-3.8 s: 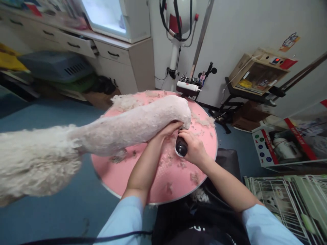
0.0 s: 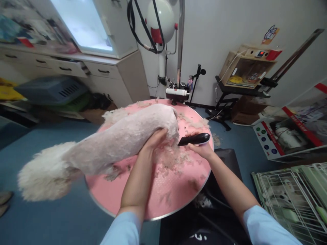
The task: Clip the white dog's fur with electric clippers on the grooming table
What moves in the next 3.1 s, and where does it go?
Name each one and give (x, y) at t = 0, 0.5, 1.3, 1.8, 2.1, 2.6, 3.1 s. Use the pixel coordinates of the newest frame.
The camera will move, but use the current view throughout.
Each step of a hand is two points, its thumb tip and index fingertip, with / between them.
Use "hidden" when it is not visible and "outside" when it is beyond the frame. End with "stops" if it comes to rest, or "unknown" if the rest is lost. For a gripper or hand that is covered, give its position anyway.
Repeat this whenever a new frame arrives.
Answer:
black electric clippers: (195, 140) (187, 134) (187, 149) (191, 148) (193, 145) (184, 154) (177, 152)
left hand: (168, 128)/(171, 129) (167, 126)/(170, 124) (178, 133)/(176, 135) (177, 136)/(176, 134) (176, 135)/(174, 134) stops
right hand: (187, 143)/(193, 135) (178, 138)/(182, 130) (180, 153)/(184, 144) (185, 153)/(188, 144) (187, 150)/(189, 141) (177, 154)/(180, 145) (174, 157)/(173, 148)

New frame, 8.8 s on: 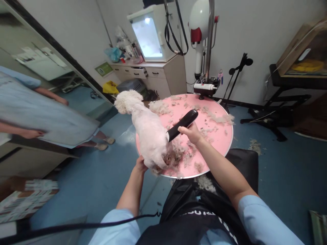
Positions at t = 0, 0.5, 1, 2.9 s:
black electric clippers: (182, 125) (181, 129) (181, 128) (168, 175)
right hand: (177, 127)/(177, 123) (176, 133)/(178, 127) (175, 134)/(176, 127) (166, 171)/(162, 163)

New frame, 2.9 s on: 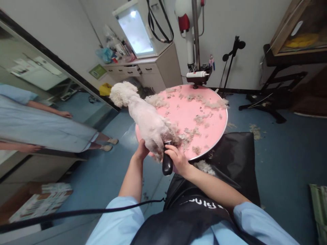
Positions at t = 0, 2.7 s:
black electric clippers: (168, 160) (181, 145)
right hand: (165, 156)/(160, 150) (176, 150)/(179, 144)

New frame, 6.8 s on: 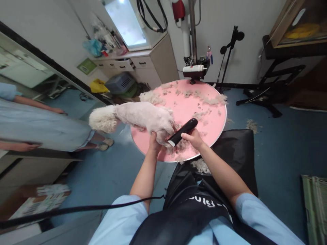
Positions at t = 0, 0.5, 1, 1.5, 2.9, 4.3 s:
black electric clippers: (182, 132) (181, 132) (184, 134) (183, 139) (181, 130) (176, 128)
right hand: (178, 135)/(179, 132) (179, 133)/(182, 134) (181, 133)/(184, 137) (179, 139)/(182, 140) (178, 125)/(180, 129) (173, 130)/(175, 129)

